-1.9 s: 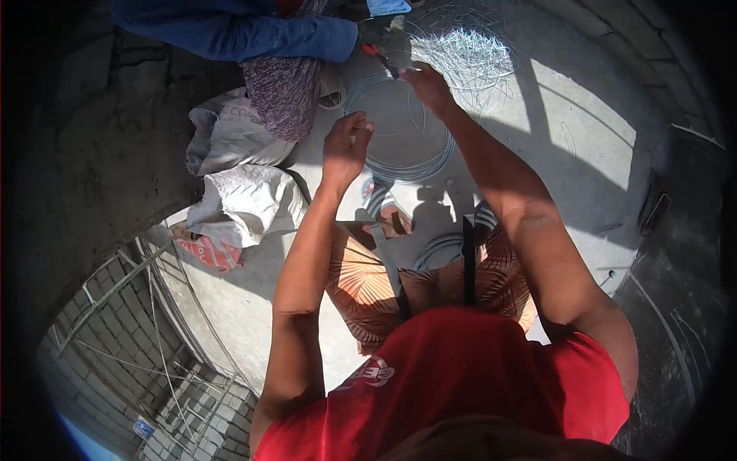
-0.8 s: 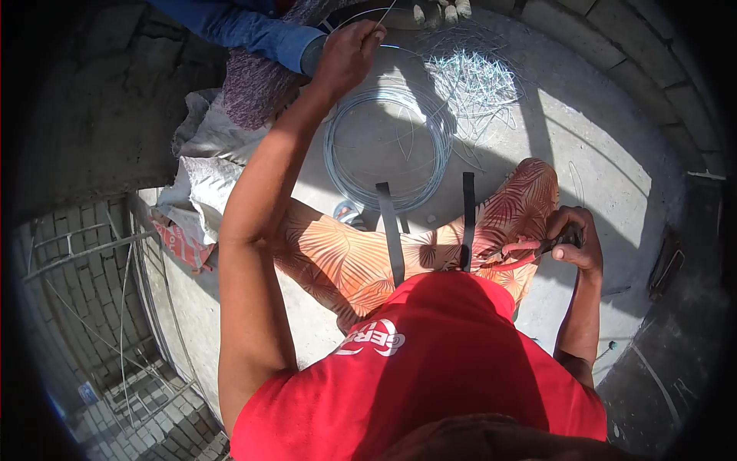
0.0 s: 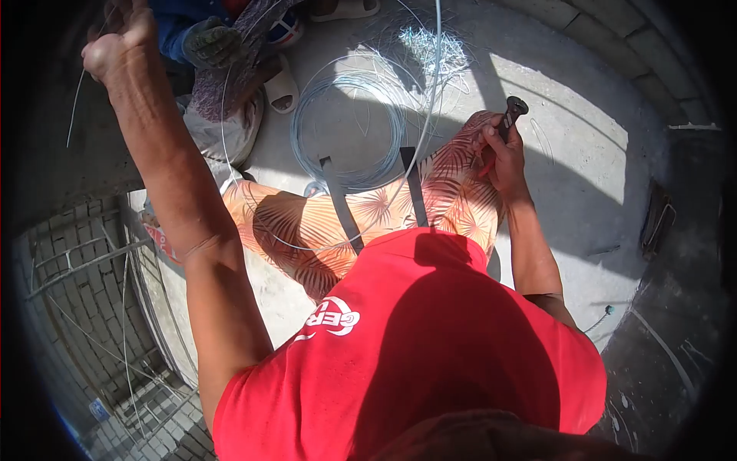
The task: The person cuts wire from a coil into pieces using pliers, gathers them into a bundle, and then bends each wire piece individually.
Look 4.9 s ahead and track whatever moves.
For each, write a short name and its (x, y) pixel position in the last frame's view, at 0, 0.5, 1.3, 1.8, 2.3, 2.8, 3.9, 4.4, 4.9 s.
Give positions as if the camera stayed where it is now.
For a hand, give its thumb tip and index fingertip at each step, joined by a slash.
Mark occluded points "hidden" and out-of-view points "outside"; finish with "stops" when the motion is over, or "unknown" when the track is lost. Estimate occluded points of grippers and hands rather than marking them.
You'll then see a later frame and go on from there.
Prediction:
red-handled cutting pliers: (501, 134) (508, 97) (501, 125) (454, 141) (425, 126) (412, 125) (415, 131) (453, 187) (455, 110)
length of thin silver wire: (87, 60) (485, 105) (351, 121) (369, 119) (363, 116) (369, 127) (396, 123) (407, 193) (419, 108)
right hand: (486, 128)/(490, 124) (498, 106)/(472, 83) (478, 134)/(478, 124) (465, 155)/(471, 138) (441, 145)/(443, 125) (435, 138)/(439, 120) (436, 141)/(436, 123) (435, 194)/(451, 171) (472, 120)/(449, 151)

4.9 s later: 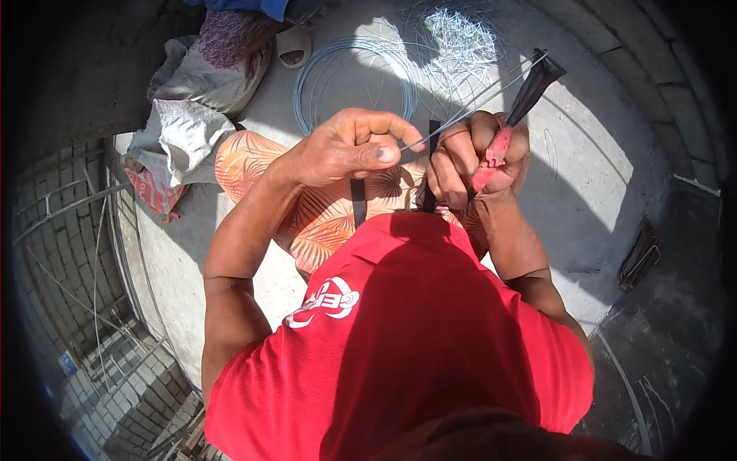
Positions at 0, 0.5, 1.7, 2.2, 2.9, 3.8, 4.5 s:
red-handled cutting pliers: (510, 121) (485, 150) (472, 145) (453, 149) (451, 133) (434, 107) (423, 107)
length of thin silver wire: (470, 106) (449, 96) (452, 133) (456, 111) (432, 54) outside outside
left hand: (399, 152)/(420, 143) (424, 125)/(422, 119) (437, 148)/(426, 137) (458, 80)/(458, 101) (458, 7)/(457, 18) outside outside
right hand: (525, 136)/(492, 162) (485, 175)/(497, 165) (486, 153)/(491, 137) (465, 156)/(471, 139) (460, 136)/(464, 124) (435, 121)/(444, 119) (425, 123)/(426, 120)

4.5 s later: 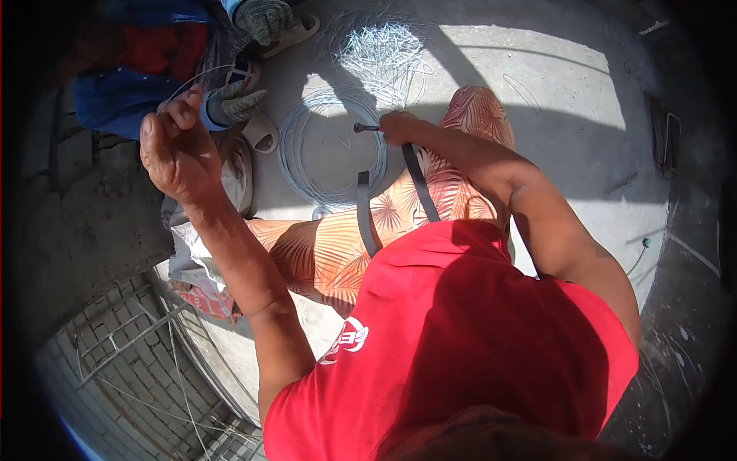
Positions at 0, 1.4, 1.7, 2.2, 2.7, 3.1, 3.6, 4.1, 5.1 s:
bundle of bent wire pieces: hidden hidden (367, 76) (292, 92) (317, 148) (277, 121) (289, 108) (301, 97) (360, 35)
U-shaped wire piece: (523, 93) (523, 93) (388, 78) (329, 100) hidden hidden hidden hidden hidden
left hand: (147, 126)/(174, 134) (322, 108)/(336, 112) (348, 57)/(358, 62) (243, 83)/(267, 111) (289, 134)/(302, 168) (254, 110)/(266, 121) (273, 96)/(282, 99) (285, 86)/(298, 87) (373, 32)/(352, 31)
right hand: (390, 139)/(390, 135) (512, 83)/(513, 85) (401, 70)/(399, 66) (341, 112)/(345, 104) (344, 144)/(342, 143) (376, 94)/(381, 93) (394, 112)/(395, 108) (407, 85)/(394, 85) (394, 12)/(409, 7)

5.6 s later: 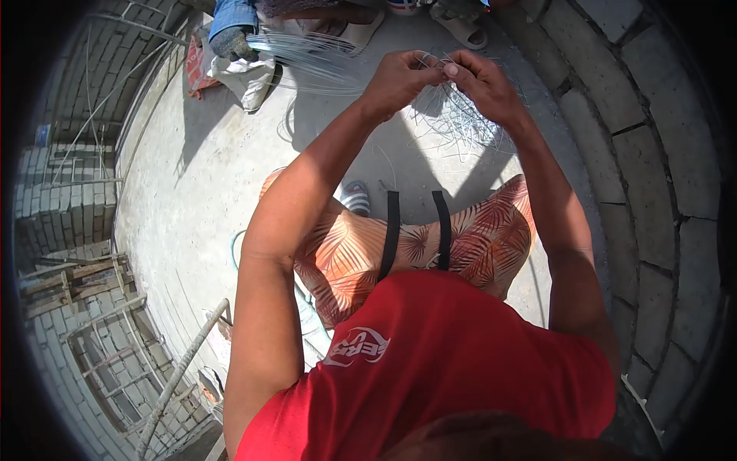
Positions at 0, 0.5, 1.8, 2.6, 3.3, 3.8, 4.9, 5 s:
bundle of bent wire pieces: (431, 78) (358, 73) hidden hidden hidden (319, 124) (338, 104) (340, 103)
U-shaped wire piece: hidden hidden (387, 159) (387, 159) (387, 159) (366, 140) hidden hidden
left hand: (445, 74)/(443, 74) (337, 42)/(352, 43) unknown
right hand: (445, 69)/(444, 70) (418, 95)/(412, 101) (330, 234)/(330, 235) (340, 100)/(344, 104) (405, 168)/(406, 168) (370, 143)/(375, 140) (448, 136)/(448, 134) (453, 127)/(452, 125)

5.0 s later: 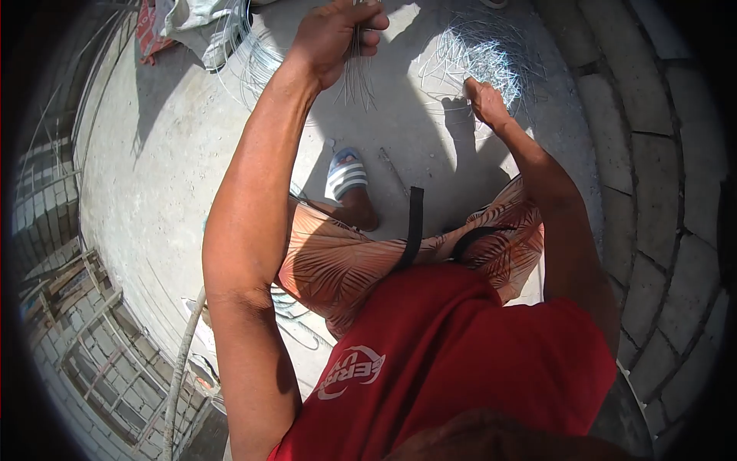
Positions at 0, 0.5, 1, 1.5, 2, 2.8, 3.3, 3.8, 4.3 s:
bundle of bent wire pieces: (357, 60) (469, 47) (400, 36) (393, 29) (382, 19) (424, 34) (473, 79) (474, 64) (417, 66)
left hand: (372, 8)/(377, 17) (485, 66)/(464, 54) outside/(402, 1) (471, 60)/(446, 55) outside (453, 26)/(436, 27) (488, 65)/(474, 69) (482, 51)/(465, 64) (438, 18)/(434, 35)
right hand: (471, 92)/(469, 89) (488, 60)/(484, 64) (514, 80)/(511, 72) (488, 47)/(480, 40) (477, 102)/(488, 96) (531, 109)/(520, 110) (495, 103)/(482, 98) (541, 89)/(522, 90) (511, 100)/(501, 94)

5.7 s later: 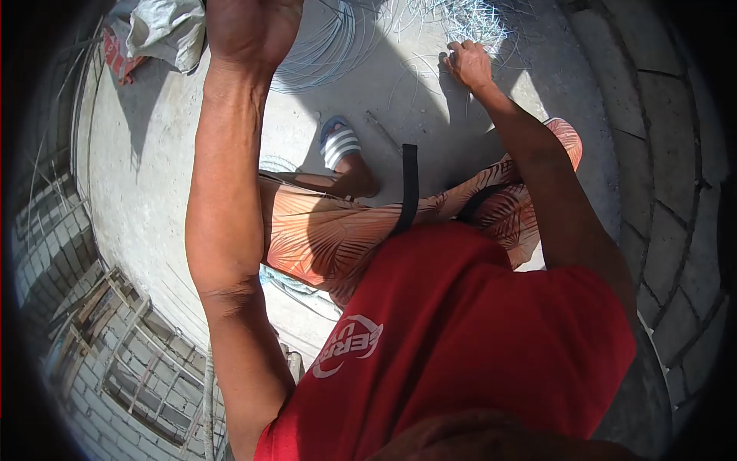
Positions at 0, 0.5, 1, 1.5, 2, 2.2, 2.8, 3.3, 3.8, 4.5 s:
bundle of bent wire pieces: hidden (313, 10) outside outside (313, 2) (314, 7) (423, 3) (379, 14) (358, 16) (354, 25)
U-shaped wire piece: hidden hidden (423, 73) (423, 73) (423, 73) (424, 71) (677, 67) (530, 73) hidden hidden
left hand: outside outside outside outside outside outside (458, 5)/(446, 8) outside outside outside/(382, 2)
right hand: (446, 59)/(450, 45) (418, 78)/(425, 69) (419, 78)/(420, 73) (416, 80)/(417, 78) (421, 78)/(424, 78) (431, 63)/(432, 61) outside (511, 10)/(514, 5) (453, 72)/(462, 68) (467, 69)/(475, 73)

